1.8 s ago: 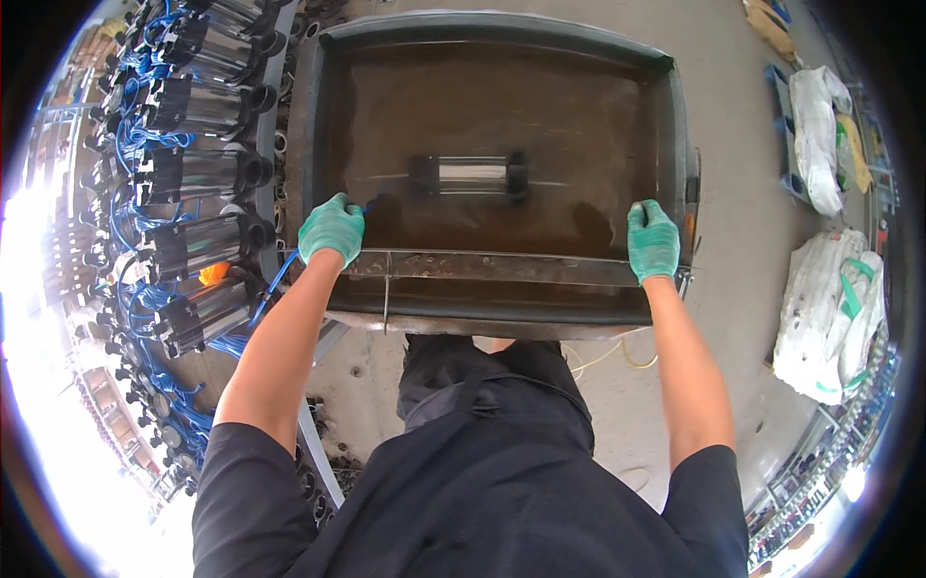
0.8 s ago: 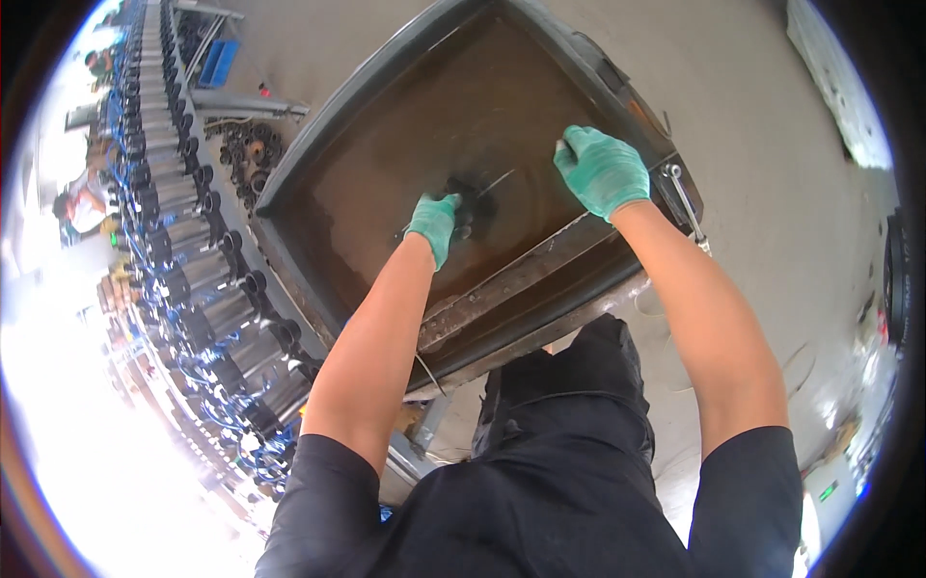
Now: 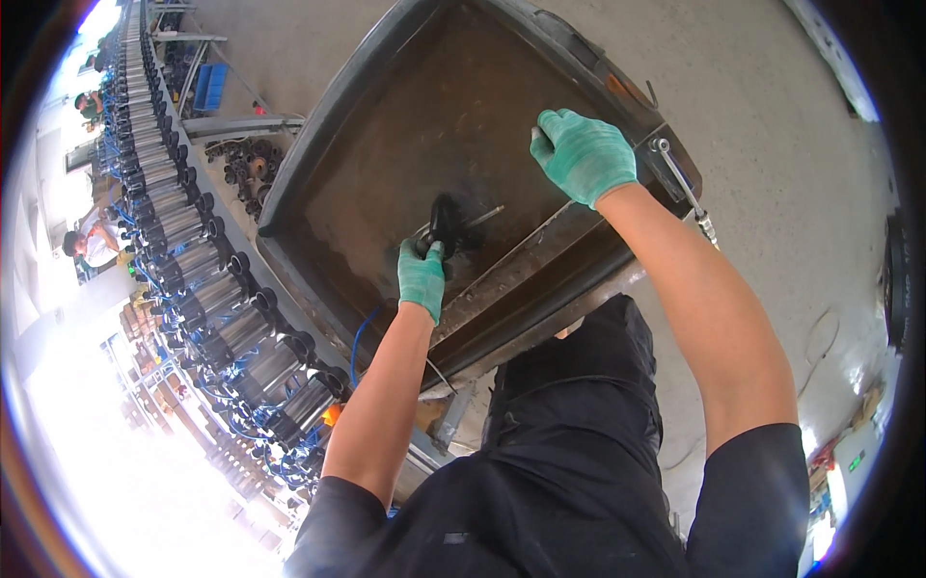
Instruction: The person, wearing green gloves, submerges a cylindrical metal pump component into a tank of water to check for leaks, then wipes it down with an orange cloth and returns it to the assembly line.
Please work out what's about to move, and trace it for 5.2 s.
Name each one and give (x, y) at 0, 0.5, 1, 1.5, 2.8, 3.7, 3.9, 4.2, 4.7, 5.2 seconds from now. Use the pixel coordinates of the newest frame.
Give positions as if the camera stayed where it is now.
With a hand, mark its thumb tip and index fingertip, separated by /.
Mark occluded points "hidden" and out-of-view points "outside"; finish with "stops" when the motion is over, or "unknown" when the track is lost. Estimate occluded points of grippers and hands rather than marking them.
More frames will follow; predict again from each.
steel and black cylindrical pump: (446, 227) (451, 228) (449, 226) (427, 239) (455, 359) (460, 369) stops
metal air valve stem: (486, 215) (492, 218) (489, 215) (460, 226) (538, 298) (557, 282) stops
metal T-handle socket wrench: hidden hidden hidden hidden (409, 371) (427, 346) (425, 342) (428, 338) (425, 336) (426, 330)
left hand: (439, 242)/(433, 238) (442, 242)/(435, 240) (441, 239)/(433, 237) (405, 259)/(395, 270) (415, 389)/(385, 377) (404, 368)/(402, 353) (407, 367)/(404, 354) (403, 358)/(409, 349) (397, 350)/(409, 347) (397, 344)/(413, 341)
right hand: (542, 132)/(555, 132) (543, 131)/(555, 133) (544, 131)/(557, 134) (544, 129)/(555, 129) (549, 270)/(551, 264) (562, 258)/(571, 241) (562, 267)/(574, 260) (572, 269)/(578, 243) (558, 252)/(562, 254) (562, 245)/(550, 247)

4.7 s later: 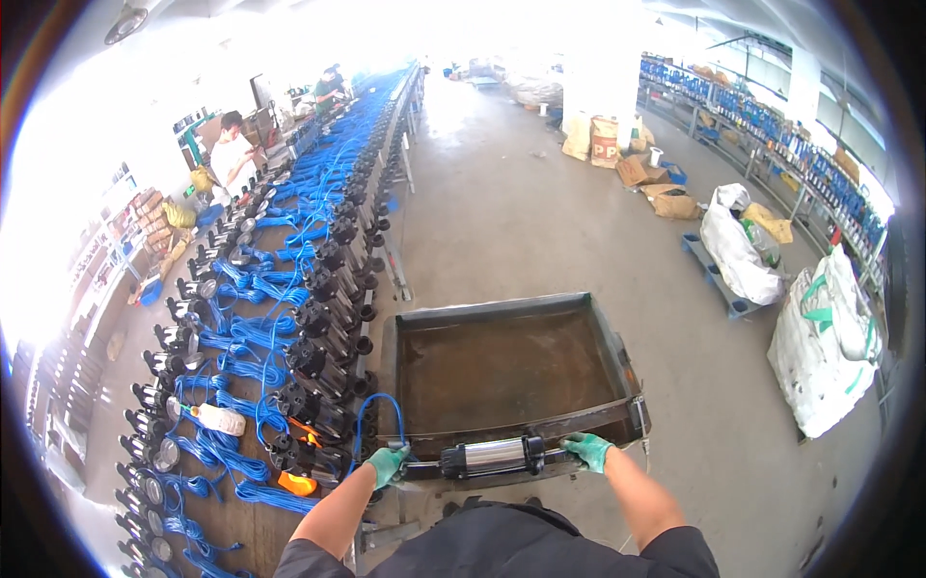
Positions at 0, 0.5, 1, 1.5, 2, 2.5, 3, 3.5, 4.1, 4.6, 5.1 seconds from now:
steel and black cylindrical pump: (493, 457) (493, 457) (493, 457) (493, 457) (493, 457) (493, 457) (493, 457) (491, 456) (549, 442) (551, 440) (480, 459)
metal air valve stem: (557, 452) (556, 451) (555, 452) (557, 454) (585, 443) (609, 441) hidden hidden hidden hidden hidden
metal T-handle socket wrench: (421, 464) (417, 465) (417, 465) (409, 466) (402, 466) (385, 449) hidden hidden (390, 444) stops
left hand: (410, 449)/(411, 458) (403, 450)/(408, 461) (404, 455)/(409, 463) (394, 458)/(397, 462) (382, 452)/(376, 455) (381, 441)/(371, 435) (379, 442)/(370, 429) (393, 422)/(403, 433) (422, 430)/(449, 423) (435, 431)/(469, 426) (345, 448)/(365, 444)
right hand: (563, 442)/(561, 448) (565, 441)/(557, 441) (565, 458)/(561, 452) (562, 449)/(559, 444) (599, 422)/(597, 431) (630, 430)/(630, 435) (642, 422)/(643, 422) (532, 446)/(545, 427) (577, 446)/(571, 432) (578, 443)/(573, 430) (536, 445)/(529, 436)

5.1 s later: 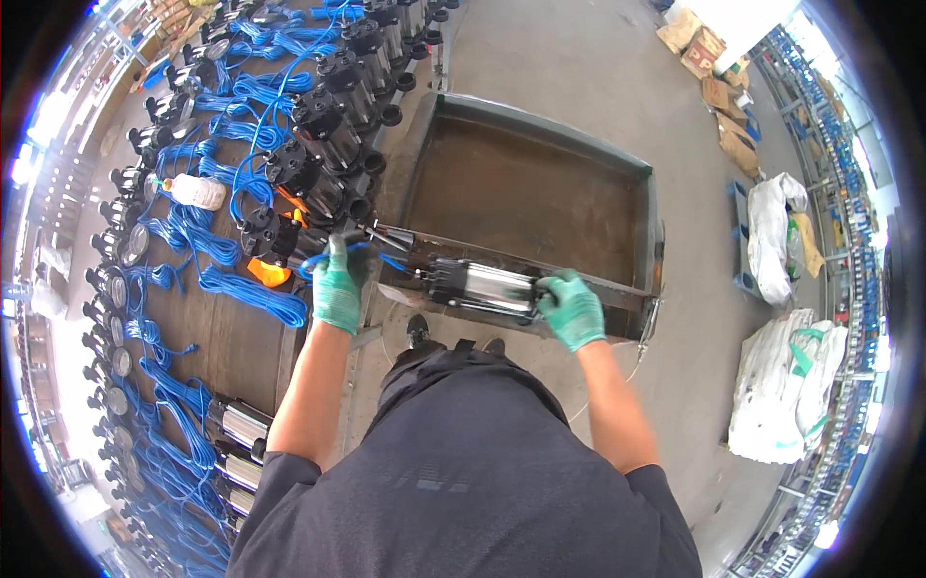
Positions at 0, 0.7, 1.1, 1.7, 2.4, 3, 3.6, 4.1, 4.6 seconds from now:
steel and black cylindrical pump: (492, 289) (483, 287) (492, 283) (349, 312) (250, 377) stops
steel and black cylindrical pump: (284, 241) (284, 241) (284, 241) (284, 241) (284, 241) (284, 241) (297, 273) (506, 292) (509, 292)
bundle of blue cable: (253, 295) (253, 295) (243, 295) (128, 453) (137, 414) (165, 347) stops
left hand: (339, 235)/(364, 233) (297, 326)/(305, 334) (286, 295)/(275, 303) (181, 487)/(155, 441) (192, 418)/(175, 419) (250, 264)/(247, 260) (315, 254)/(320, 247) (459, 257)/(468, 256) (438, 265)/(436, 267)
right hand: (552, 296)/(548, 283) (536, 287)/(543, 264) (545, 288)/(539, 265) (416, 312)/(403, 302) (313, 360)/(317, 352) (491, 280)/(486, 280) (508, 291)/(502, 290) (560, 308)/(551, 288) (565, 292)/(567, 277)

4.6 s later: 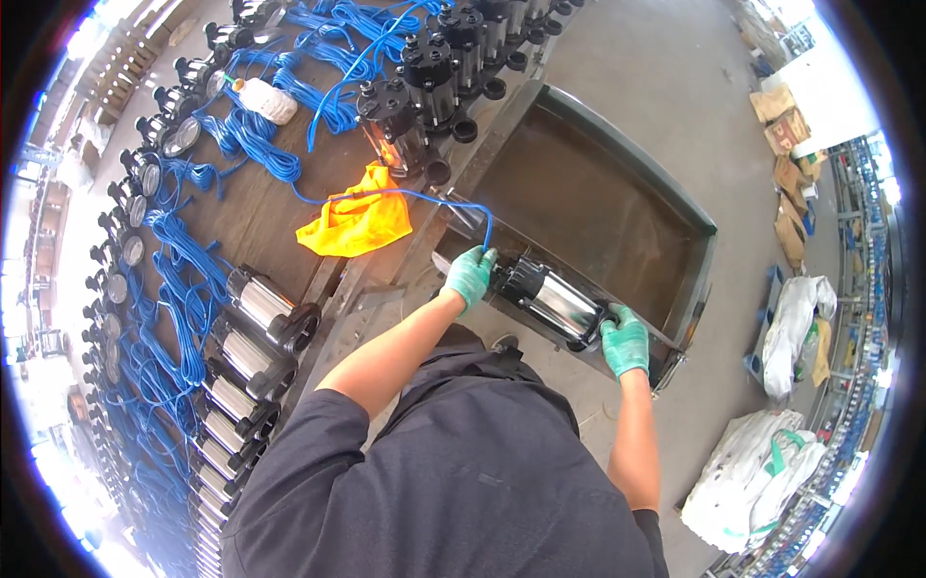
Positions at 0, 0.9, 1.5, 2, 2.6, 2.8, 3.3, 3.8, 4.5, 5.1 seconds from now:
steel and black cylindrical pump: (554, 301) (555, 300) (536, 292) (529, 289) (531, 285) (533, 287) (532, 285) (541, 292) (552, 297) (554, 296)
orange cloth: (357, 220) (205, 170) (205, 194) stops
metal air valve stem: hidden hidden hidden hidden (581, 330) (581, 327) (581, 327) (589, 336) (598, 338) (598, 335)
left hand: (496, 251)/(492, 252) (193, 199)/(182, 201) (471, 269)/(465, 249) (497, 292)/(477, 256) (499, 289)/(479, 252) (499, 288)/(482, 252) (499, 289)/(483, 253) (509, 295)/(486, 257) (520, 299)/(489, 258) (519, 298)/(492, 262)
right hand: (609, 321)/(613, 306) (607, 316)/(612, 303) (617, 345)/(626, 339) (647, 374)/(645, 375) (593, 339)/(593, 333) (598, 329)/(593, 326) (607, 323)/(602, 326) (604, 330)/(595, 331) (610, 334)/(603, 339) (606, 330)/(600, 326)

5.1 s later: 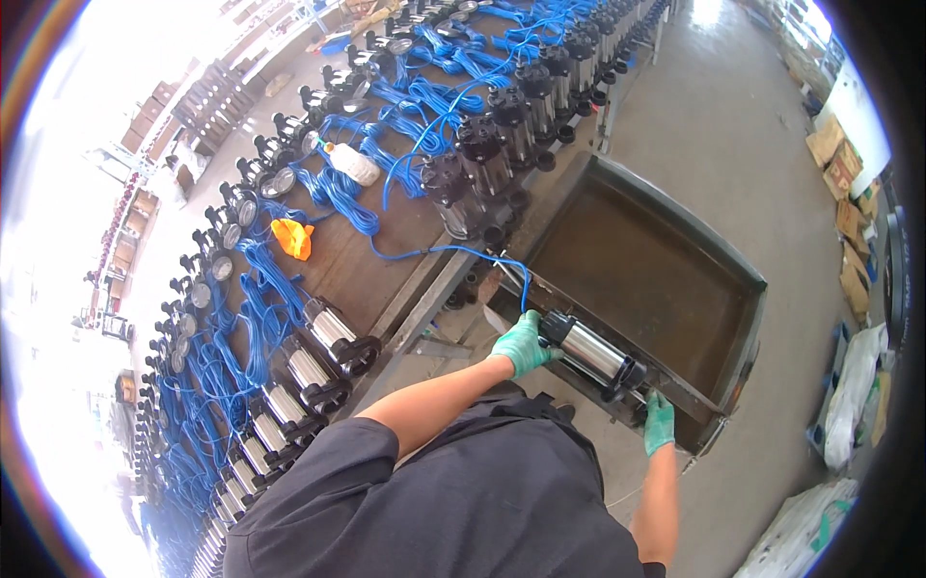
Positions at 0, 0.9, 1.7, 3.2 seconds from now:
steel and black cylindrical pump: (593, 354) (589, 354) (569, 344) (572, 344)
metal air valve stem: (641, 397) (636, 396) (619, 388) (621, 390)
metal air chuck with hose: (706, 441) hidden (706, 427) (635, 430)
left hand: (558, 354)/(537, 320) (554, 357)/(540, 323) (536, 343)/(525, 311) (536, 345)/(521, 308)
right hand: (648, 392)/(644, 389) (640, 400)/(642, 391) (695, 430)/(706, 442) (650, 400)/(646, 397)

